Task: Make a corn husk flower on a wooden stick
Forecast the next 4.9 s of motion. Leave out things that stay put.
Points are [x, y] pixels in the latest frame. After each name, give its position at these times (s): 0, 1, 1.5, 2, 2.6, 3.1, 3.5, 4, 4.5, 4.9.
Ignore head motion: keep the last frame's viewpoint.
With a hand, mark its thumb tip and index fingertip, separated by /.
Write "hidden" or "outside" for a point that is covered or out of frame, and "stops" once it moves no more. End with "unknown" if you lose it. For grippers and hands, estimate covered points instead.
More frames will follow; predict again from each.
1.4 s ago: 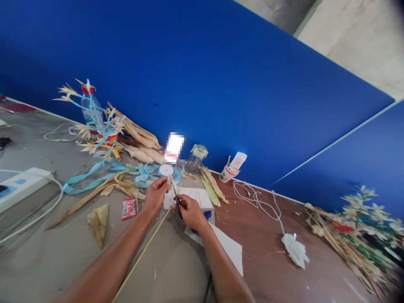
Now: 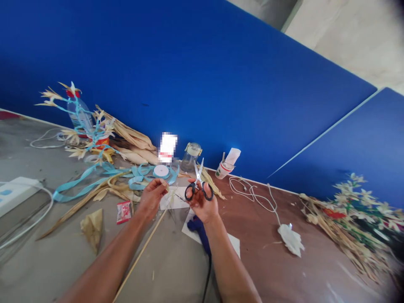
black-handled scissors: [199, 183] [187, 188] [199, 182] [190, 188] [189, 187] [190, 185] [192, 186] [192, 186] [173, 200] [171, 199]
left hand: [168, 183]/[164, 184] [177, 190]/[173, 190] [179, 190]/[174, 191] [183, 193]/[179, 194] [184, 192]/[181, 196] [181, 190]/[178, 194] [182, 194]/[179, 194] [184, 193]/[180, 192] [172, 184]/[165, 181] [170, 183]/[165, 181]
right hand: [204, 181]/[189, 182] [181, 191]/[188, 180] [190, 185]/[199, 176] [184, 191]/[195, 178] [184, 190]/[193, 179] [181, 191]/[190, 182] [184, 190]/[191, 182] [185, 189]/[192, 182] [169, 202]/[170, 194] [168, 204]/[167, 198]

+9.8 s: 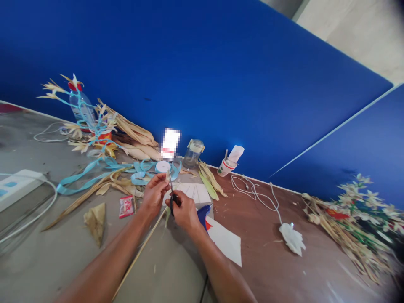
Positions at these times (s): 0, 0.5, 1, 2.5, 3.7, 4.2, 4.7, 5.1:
black-handled scissors: [172, 194] [172, 195] [173, 195] [171, 195] [172, 195] [193, 186] stops
left hand: [171, 182]/[167, 176] [167, 182]/[164, 176] [169, 179]/[165, 177] [170, 181]/[167, 178] [169, 183]/[165, 185] [180, 187]/[176, 192] [182, 189]/[180, 191] [176, 181]/[173, 185]
right hand: [171, 201]/[168, 195] [170, 202]/[168, 197] [168, 201]/[168, 196] [171, 202]/[168, 195] [169, 202]/[169, 194] [183, 187]/[190, 180] [187, 187]/[193, 180] [187, 187]/[192, 180]

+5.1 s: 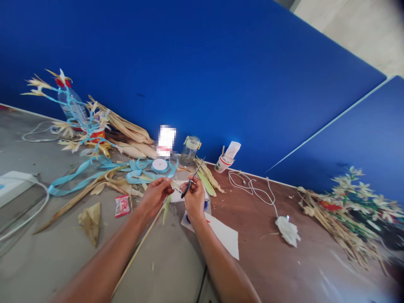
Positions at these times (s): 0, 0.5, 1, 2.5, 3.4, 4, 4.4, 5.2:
black-handled scissors: [191, 182] [191, 182] [191, 182] [171, 193] [172, 193] [184, 184] [188, 184] [192, 183]
left hand: [172, 179]/[169, 183] [179, 185]/[177, 188] [175, 183]/[176, 178] [167, 184]/[165, 186] [167, 181]/[165, 183] [169, 178]/[166, 180] [177, 184]/[173, 184] [168, 180]/[168, 176]
right hand: [183, 184]/[189, 177] [185, 184]/[191, 177] [184, 184]/[189, 177] [168, 199]/[166, 192] [170, 198]/[168, 192] [175, 188]/[181, 179] [179, 187]/[185, 178] [184, 184]/[189, 178]

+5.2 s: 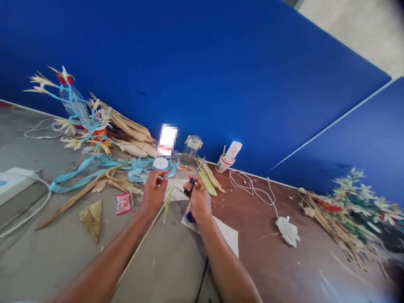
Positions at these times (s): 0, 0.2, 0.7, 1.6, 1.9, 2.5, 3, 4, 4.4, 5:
black-handled scissors: [193, 182] [193, 182] [182, 185] [193, 180] [186, 184] [171, 192] [171, 192] [189, 182] stops
left hand: [169, 179]/[169, 174] [178, 188]/[180, 180] [175, 180]/[174, 180] [184, 189]/[180, 193] [175, 179]/[172, 182] [170, 175]/[166, 180] [171, 175]/[167, 181] [176, 179]/[172, 182] [183, 186]/[180, 183] [182, 184]/[179, 192]
right hand: [185, 183]/[190, 177] [186, 183]/[189, 178] [174, 188]/[178, 181] [186, 182]/[191, 174] [178, 186]/[183, 178] [169, 199]/[169, 189] [171, 198]/[169, 188] [181, 184]/[186, 177] stops

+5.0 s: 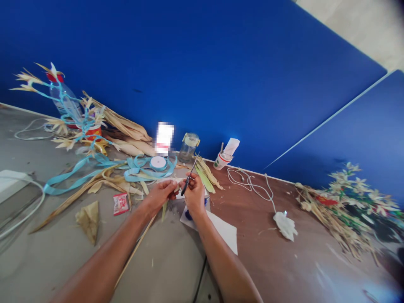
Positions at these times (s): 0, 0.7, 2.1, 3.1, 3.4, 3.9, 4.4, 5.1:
black-handled scissors: [188, 180] [189, 179] [190, 179] [172, 191] stops
left hand: [179, 182]/[177, 191] [182, 187]/[177, 191] [181, 186]/[178, 184] [165, 172]/[161, 174] [162, 171]/[159, 173] stops
right hand: [181, 182]/[186, 174] [183, 182]/[188, 173] [184, 181]/[188, 172] [167, 196]/[168, 187] [164, 200]/[165, 191] stops

